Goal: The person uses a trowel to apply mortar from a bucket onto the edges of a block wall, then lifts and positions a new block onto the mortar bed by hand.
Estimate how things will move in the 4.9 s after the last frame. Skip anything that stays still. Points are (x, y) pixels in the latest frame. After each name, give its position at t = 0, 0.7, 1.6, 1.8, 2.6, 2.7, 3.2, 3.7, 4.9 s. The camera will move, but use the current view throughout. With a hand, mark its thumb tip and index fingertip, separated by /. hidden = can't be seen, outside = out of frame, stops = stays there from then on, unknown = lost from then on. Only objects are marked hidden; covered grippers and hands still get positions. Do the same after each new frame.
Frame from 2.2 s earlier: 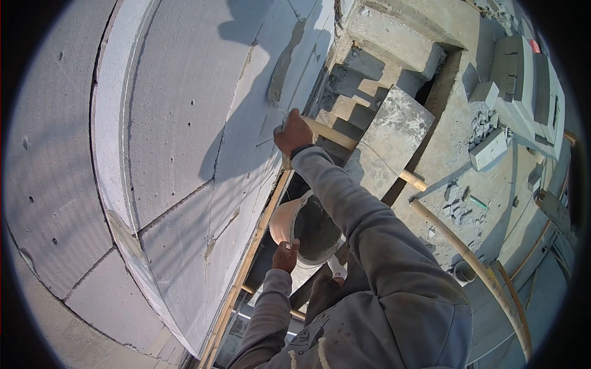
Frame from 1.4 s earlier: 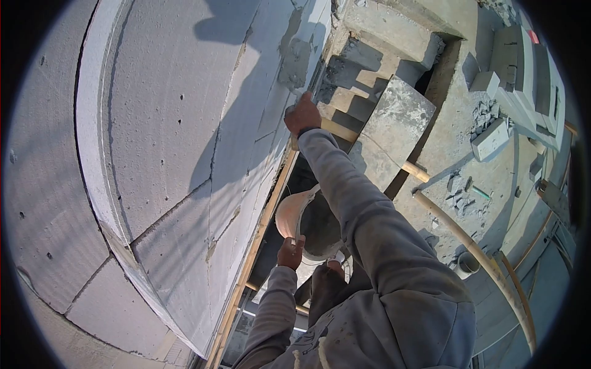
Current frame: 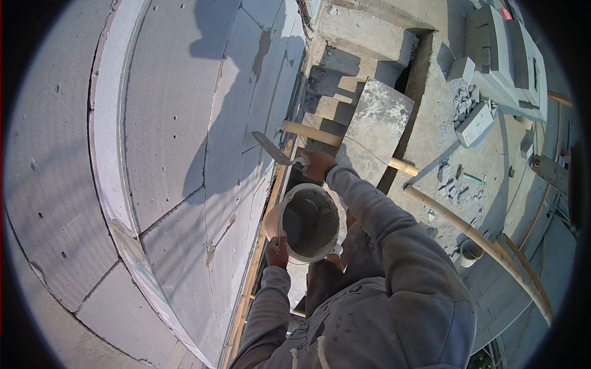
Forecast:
pink mortar bucket: (307, 222) (290, 269) (266, 349) (267, 349) (270, 326) (270, 323) (281, 303) (272, 305) (274, 303)
wooden-handled trowel: (275, 151) (314, 247) (295, 319) (299, 326) (271, 319) (268, 315) (252, 266) (230, 254) (245, 251)
left hand: (284, 233)/(283, 245) (263, 283)/(266, 276) (243, 348)/(245, 343) (243, 349)/(246, 344) (255, 335)/(258, 329) (256, 333)/(256, 326) (262, 318)/(261, 313) (257, 316)/(256, 309) (265, 313)/(260, 305)
right hand: (306, 170)/(305, 154) (351, 240)/(351, 230) (298, 309)/(293, 306) (302, 318)/(297, 314) (298, 331)/(295, 319) (295, 327)/(296, 318) (263, 287)/(265, 281) (241, 278)/(248, 265) (259, 275)/(261, 260)

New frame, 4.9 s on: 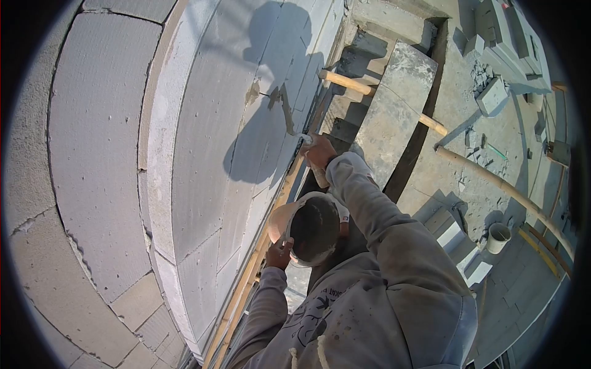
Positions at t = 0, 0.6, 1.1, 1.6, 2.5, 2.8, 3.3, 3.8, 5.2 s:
pink mortar bucket: (307, 228) (306, 228) (310, 229) (303, 226) (305, 225) (303, 229) (303, 219) (308, 220) (416, 166)
wooden-handled trowel: (289, 118) (286, 108) (279, 114) (280, 113) (282, 108) (269, 151) (330, 213) (319, 207) (427, 127)
left hand: (292, 240)/(284, 235) (292, 241)/(284, 236) (292, 240)/(285, 236) (290, 237)/(282, 231) (290, 236)/(283, 230) (287, 237)/(282, 232) (281, 229)/(281, 229) (318, 221)/(314, 217) (173, 269)/(164, 262)
right hand: (301, 152)/(305, 142) (307, 137)/(310, 124) (298, 147)/(302, 138) (297, 144)/(304, 129) (290, 145)/(297, 138) (287, 183)/(294, 170) (352, 237)/(353, 221) (339, 242)/(336, 232) (438, 152)/(435, 149)

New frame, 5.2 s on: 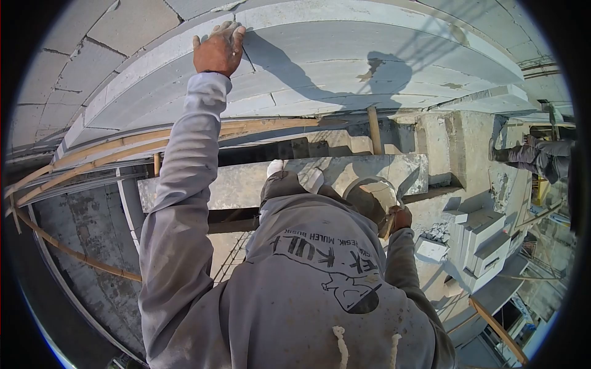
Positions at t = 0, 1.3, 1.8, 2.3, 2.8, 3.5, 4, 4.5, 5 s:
pink mortar bucket: (371, 203) (372, 198) (372, 197) (374, 197) (369, 197) (371, 187) (371, 186) (364, 179) (294, 165)
wooden-handled trowel: (403, 192) (403, 187) (403, 187) (403, 186) (401, 190) (406, 177) (405, 174) (389, 154) (305, 125)
left hand: (245, 32)/(234, 24) (247, 30)/(233, 24) (247, 30)/(233, 25) (246, 31)/(234, 25) (239, 30)/(234, 27) (232, 33)/(234, 32) (233, 35)/(234, 32) (234, 53)/(221, 38) (174, 130)/(163, 121)
right hand: (392, 210)/(392, 208) (395, 205)/(389, 204) (394, 205)/(388, 206) (392, 203)/(393, 203) (392, 205)/(392, 202) (398, 193)/(394, 194) (393, 199)/(393, 194) (386, 178)/(386, 173) (322, 160)/(324, 152)

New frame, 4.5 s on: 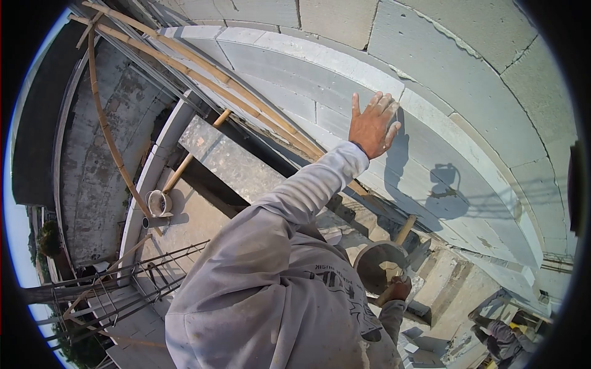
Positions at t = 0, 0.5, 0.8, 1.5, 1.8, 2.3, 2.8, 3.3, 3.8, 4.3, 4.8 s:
pink mortar bucket: (381, 268) (349, 222) (329, 212) (337, 218) (331, 215) (335, 215) (333, 215) (335, 215) (302, 196) (251, 160) (227, 173)
wooden-handled trowel: (412, 263) (380, 202) (367, 193) (368, 194) (363, 192) (365, 190) (363, 190) (366, 190) (315, 169) (248, 139) (218, 97)
left hand: (395, 123)/(396, 104) (302, 125)/(296, 109) (290, 53)/(283, 41) (287, 56)/(285, 49) unknown
right hand: (397, 278)/(399, 275) (372, 235)/(377, 230) (362, 227)/(364, 221) (362, 226)/(362, 223) (358, 226)/(358, 222) (359, 227)/(362, 221) (358, 223)/(360, 220) (361, 224)/(362, 220) (320, 200)/(326, 194) (268, 160)/(267, 153) (237, 118)/(241, 107)

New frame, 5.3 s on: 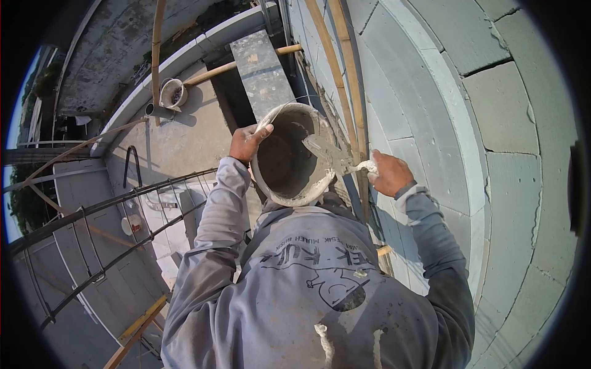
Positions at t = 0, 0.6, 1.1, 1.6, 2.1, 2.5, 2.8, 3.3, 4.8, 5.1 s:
pink mortar bucket: (293, 155) (318, 176) (336, 181) (333, 177) (300, 142) (269, 143) (266, 117) (265, 90) (275, 93) (268, 93)
wooden-handled trowel: (332, 155) (359, 140) (345, 163) (334, 193) (336, 145) (433, 33) outside (393, 0) (440, 31) (408, 0)
left hand: (269, 126)/(266, 135) (323, 137)/(307, 139) (351, 155)/(342, 143) (345, 151)/(343, 140) (268, 126)/(266, 123) (253, 126)/(249, 123) (243, 105)/(241, 106) (255, 79)/(254, 82) (263, 82)/(261, 84) (262, 83)/(260, 84)
right hand: (377, 168)/(376, 155) (328, 144)/(332, 137) (365, 175)/(367, 172) (338, 201)/(334, 204) (365, 193)/(368, 194) (445, 85)/(448, 84) (422, 20)/(431, 23) (425, 28)/(430, 23) (485, 43)/(481, 38) (450, 17)/(449, 14)

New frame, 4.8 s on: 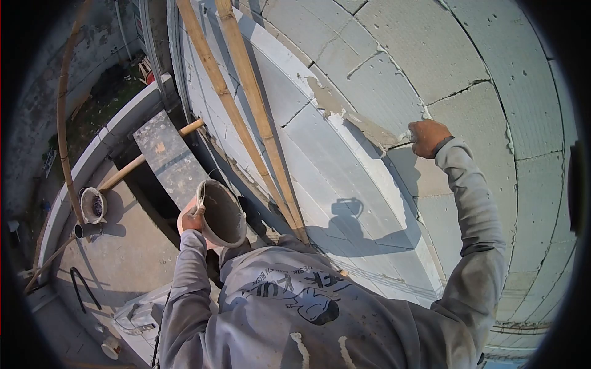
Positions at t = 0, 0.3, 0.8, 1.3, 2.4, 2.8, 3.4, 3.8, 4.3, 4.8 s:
pink mortar bucket: (216, 214) (209, 215) (207, 216) (209, 214) (202, 220) (205, 213) (194, 217) (199, 218) (205, 217) (199, 229)
wooden-handled trowel: (377, 135) (343, 100) (361, 110) (367, 136) (343, 88) (337, 80) (333, 87) (343, 111) (342, 100) (327, 111)
left hand: (201, 207)/(198, 206) (200, 208)/(196, 206) (196, 210)/(192, 208) (199, 206)/(195, 204) (186, 215)/(184, 215) (193, 208)/(190, 207) (184, 212)/(181, 212) (185, 214)/(181, 214) (191, 213)/(188, 211) (186, 225)/(183, 226)
right hand: (421, 144)/(415, 134) (387, 119)/(385, 110) (404, 133)/(402, 121) (407, 147)/(405, 141) (371, 115)/(373, 120) (376, 105)/(379, 108) (362, 118)/(365, 115) (373, 138)/(378, 125) (366, 128)/(369, 124) (354, 142)/(355, 135)

